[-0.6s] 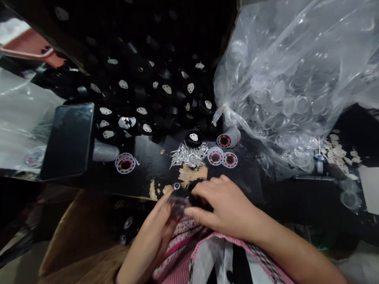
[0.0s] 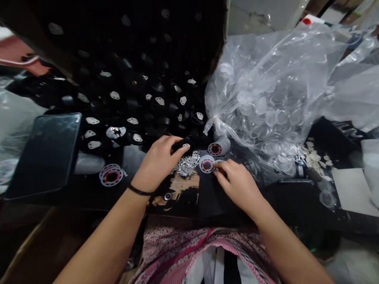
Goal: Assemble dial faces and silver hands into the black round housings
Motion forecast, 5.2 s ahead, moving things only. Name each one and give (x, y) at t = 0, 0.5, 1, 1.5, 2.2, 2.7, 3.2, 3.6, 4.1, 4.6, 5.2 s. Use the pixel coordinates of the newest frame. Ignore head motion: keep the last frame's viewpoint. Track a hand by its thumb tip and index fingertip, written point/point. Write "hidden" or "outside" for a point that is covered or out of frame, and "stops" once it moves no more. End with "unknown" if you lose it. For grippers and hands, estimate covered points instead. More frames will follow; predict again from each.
black round housing: (183, 147) (182, 181) (203, 172) (208, 177) (175, 193) (174, 177) (178, 175) (192, 171) (197, 177) (200, 182) (199, 191)
red and grey dial face: (219, 166) (212, 164) (208, 173) (212, 179) (174, 193) (173, 177) (177, 175) (192, 173) (199, 178) (203, 183) (205, 184)
silver dial hand: hidden hidden hidden hidden hidden hidden hidden (196, 177) (201, 182) (205, 188) (203, 187)
left hand: (189, 145)/(186, 141) (172, 174)/(187, 174) (195, 170)/(201, 166) (206, 181)/(208, 168) (175, 190)/(176, 184) (176, 175)/(178, 170) (178, 174)/(181, 169) (193, 173)/(191, 166) (201, 182)/(198, 173) (204, 188)/(200, 178) (203, 196)/(199, 183)
right hand: (214, 173)/(212, 169) (212, 166)/(209, 158) (215, 167)/(214, 169) (212, 174)/(219, 175) (196, 171)/(197, 173) (194, 171)/(197, 173) (198, 176)/(200, 177) (199, 178)/(200, 183) (206, 181)/(207, 188) (210, 186)/(213, 195) (209, 193)/(209, 204)

